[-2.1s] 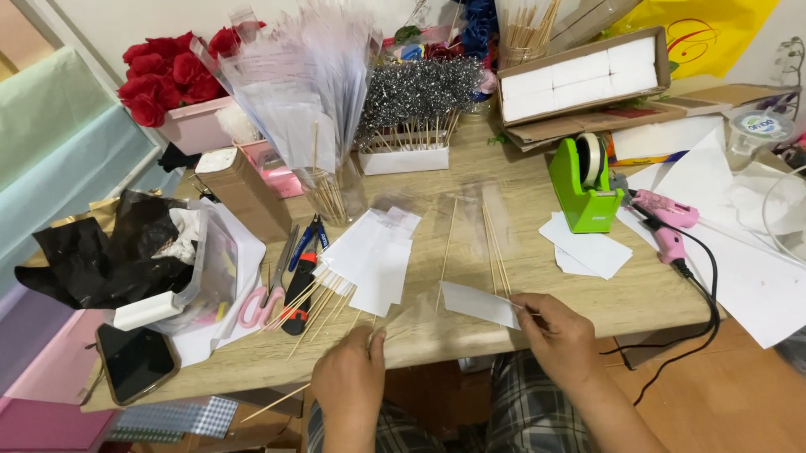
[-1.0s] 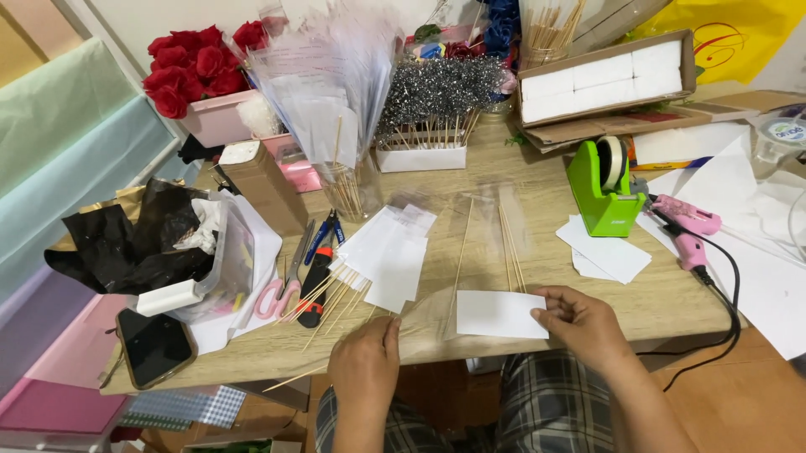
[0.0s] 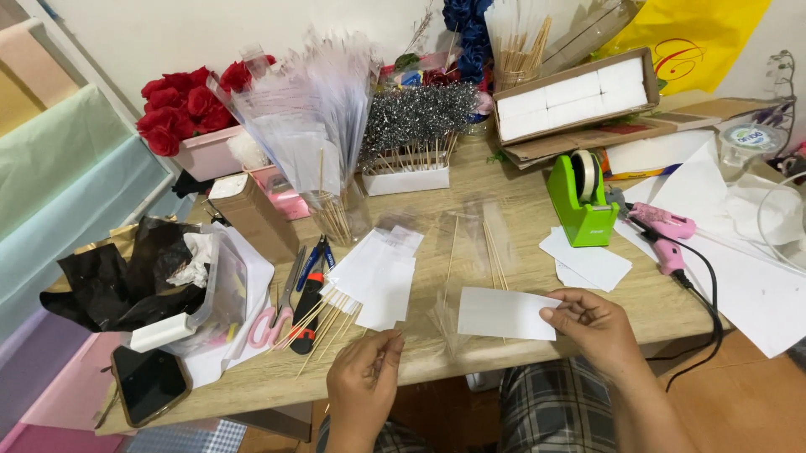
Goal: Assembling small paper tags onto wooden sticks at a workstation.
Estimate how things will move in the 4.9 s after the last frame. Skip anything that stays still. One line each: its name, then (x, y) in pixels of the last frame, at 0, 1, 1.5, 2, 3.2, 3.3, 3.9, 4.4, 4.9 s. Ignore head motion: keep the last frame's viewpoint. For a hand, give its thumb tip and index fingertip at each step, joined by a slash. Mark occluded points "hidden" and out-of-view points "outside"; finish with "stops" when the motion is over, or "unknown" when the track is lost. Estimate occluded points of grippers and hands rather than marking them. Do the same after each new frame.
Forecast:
white paper slip: (508, 315) (515, 411) (493, 389) (491, 416) (577, 348) (590, 340) (537, 347) (542, 351) (536, 357)
wooden stick with clear sleeve: (408, 331) (446, 361) (446, 377) (473, 373) (490, 360) (491, 360) (490, 400) (495, 383) (492, 397)
left hand: (400, 345)/(400, 337) (438, 359)/(424, 360) (442, 378)/(439, 377) (497, 398)/(497, 378) (481, 371)/(481, 374) (484, 372)/(484, 372) (494, 391)/(491, 389) stops
right hand: (546, 316)/(548, 296) (514, 372)/(507, 364) (517, 357)/(512, 343) (513, 383)/(506, 374) (626, 341)/(628, 334) (645, 335)/(649, 332) (602, 333)/(583, 325) (601, 322)/(571, 324) (586, 326)/(556, 327)

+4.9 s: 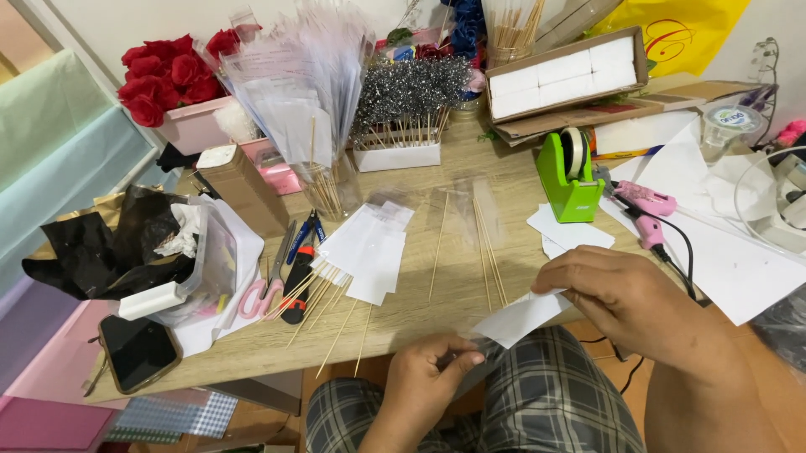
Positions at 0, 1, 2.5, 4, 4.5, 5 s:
white paper slip: (519, 318) (477, 330) (475, 365) (382, 260) (383, 236) (390, 240)
wooden stick with clear sleeve: (476, 360) (463, 363) (470, 370) (370, 279) (367, 256) (372, 258)
left hand: (480, 356)/(475, 349) (470, 342)/(467, 340) (484, 353)/(481, 335) (357, 313)/(357, 305) (362, 283)/(332, 256) (347, 288)/(334, 268)
right hand: (566, 288)/(539, 290) (522, 302)/(512, 296) (496, 345)/(484, 341) (454, 298)/(435, 291) (443, 293)/(434, 290) (439, 291)/(432, 290)

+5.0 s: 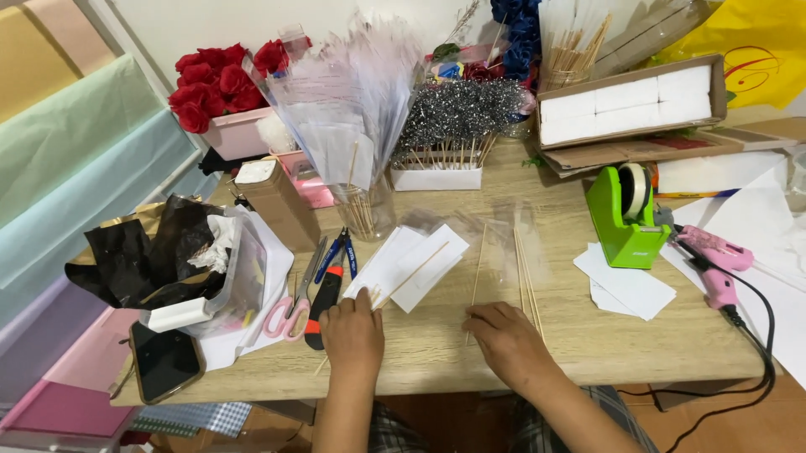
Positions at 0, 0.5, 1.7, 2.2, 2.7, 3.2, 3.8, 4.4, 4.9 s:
white paper slip: (423, 267) (422, 242) stops
wooden stick with clear sleeve: (403, 283) (411, 262) stops
bunch of paper tags on sticks: (382, 272) (395, 255) (398, 263) stops
wooden stick with clear sleeve: (477, 274) (477, 274) (474, 332) (454, 341) (436, 360) (416, 345) (421, 342) stops
left hand: (375, 312)/(363, 291) (387, 306)/(391, 296) (431, 360)/(447, 385) (454, 341)/(458, 319) (428, 363)/(424, 371) (414, 352)/(413, 343) (420, 349)/(416, 339) stops
right hand: (473, 329)/(465, 327) (473, 332)/(465, 325) (472, 399)/(472, 393) (497, 408)/(499, 403) (627, 310)/(645, 306) (664, 313)/(648, 291) (666, 293)/(654, 250) (642, 286)/(660, 255) (659, 296)/(654, 282)

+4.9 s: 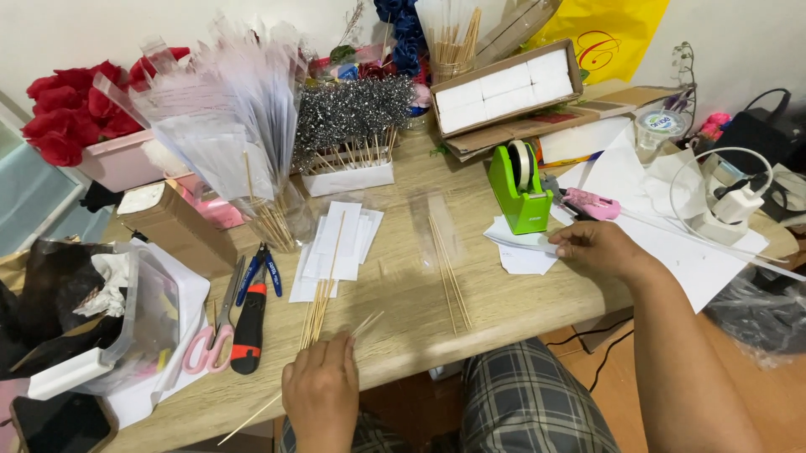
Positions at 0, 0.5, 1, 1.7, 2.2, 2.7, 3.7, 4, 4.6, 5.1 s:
wooden stick with clear sleeve: (354, 335) (354, 337) (360, 339) (363, 336) (364, 339) (359, 369) (346, 376) stops
printed paper slip: (519, 240) (518, 239) (515, 235) (540, 211) (491, 277) (519, 272) (481, 296) stops
left hand: (350, 343)/(346, 333) (352, 344)/(348, 333) (359, 348)/(356, 332) (359, 346)/(357, 327) (361, 347)/(357, 336) (346, 377)/(347, 375) (344, 383)/(344, 366) (349, 379)/(353, 367) (339, 377)/(344, 367) (344, 380)/(345, 369)
right hand: (558, 253)/(552, 242) (557, 251)/(550, 242) (543, 238)/(538, 233) (572, 214)/(566, 208) (522, 279)/(512, 265) (550, 281)/(555, 271) (512, 307)/(516, 292) (512, 309)/(515, 295) stops

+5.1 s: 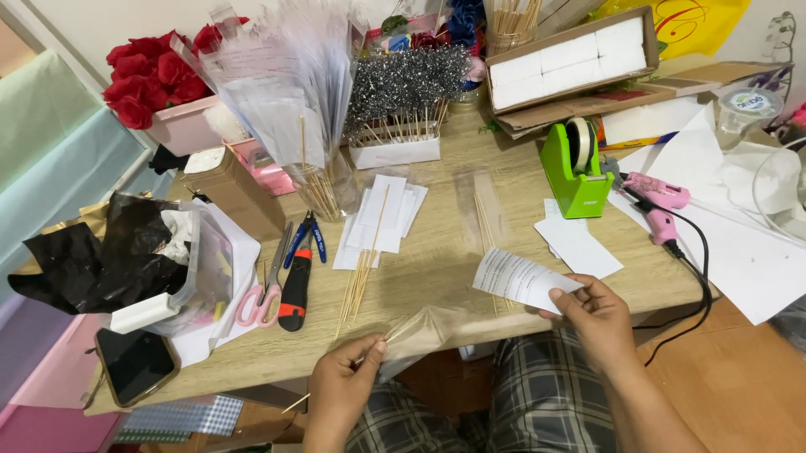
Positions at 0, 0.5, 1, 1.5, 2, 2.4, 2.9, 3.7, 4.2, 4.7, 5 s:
wooden stick with clear sleeve: (389, 340) (398, 339) (397, 333) (396, 335) (395, 337) (396, 335) (398, 339) (395, 335) (402, 337) (401, 341) (411, 346)
printed paper slip: (524, 281) (521, 288) (538, 283) (489, 322) (504, 298) (494, 308) (498, 291) (523, 279) (517, 288) (525, 305) (530, 304)
left hand: (384, 345)/(385, 336) (394, 347)/(395, 336) (392, 340)/(394, 335) (389, 341)/(391, 336) (390, 344)/(389, 336) (388, 342)/(389, 336) (391, 344)/(393, 337) (389, 341)/(391, 334) (397, 343)/(399, 334) (395, 344)/(396, 336) (406, 349)/(408, 340)
right hand: (555, 295)/(559, 283) (551, 300)/(555, 289) (575, 299)/(584, 285) (527, 331)/(524, 315) (538, 309)/(536, 291) (527, 316)/(525, 294) (529, 303)/(530, 281) (555, 295)/(564, 283) (551, 303)/(558, 285) (561, 311)/(557, 289) (567, 310)/(564, 288)

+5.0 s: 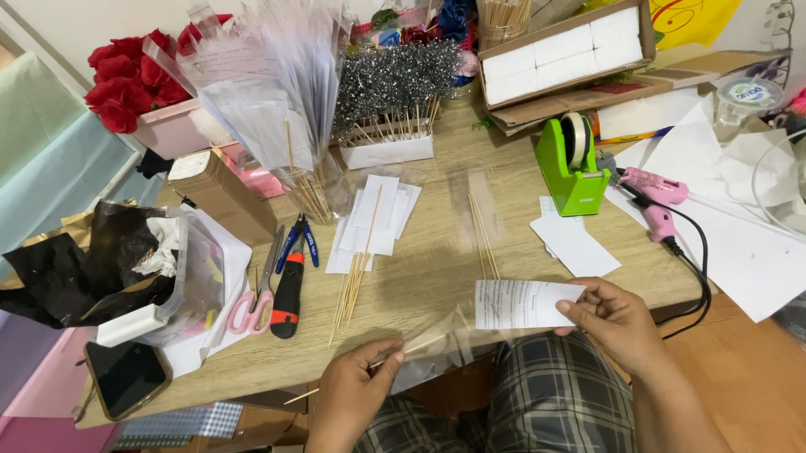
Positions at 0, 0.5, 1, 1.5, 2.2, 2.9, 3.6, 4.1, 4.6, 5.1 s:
wooden stick with clear sleeve: (405, 351) (404, 349) (406, 351) (416, 348) (436, 350) (445, 354) (445, 363) (454, 363) stops
printed paper slip: (526, 305) (531, 321) (532, 323) (530, 329) (503, 342) (505, 344) (489, 358) (491, 357) (493, 357) (498, 359)
left hand: (401, 355)/(403, 345) (398, 352)/(399, 343) (398, 357)/(400, 346) (405, 354)/(407, 344) (425, 355)/(425, 346) (420, 364)/(424, 353) (439, 367)/(436, 369) (452, 367)/(448, 367) (454, 366)/(454, 357) (459, 367)/(456, 368)
right hand: (564, 310)/(561, 288) (569, 319)/(561, 303) (571, 318)/(561, 304) (571, 320)/(560, 310) (547, 334)/(538, 320) (570, 336)/(559, 323) (551, 352)/(539, 325) (545, 347)/(531, 322) (553, 349)/(534, 325) (554, 356)/(538, 331)

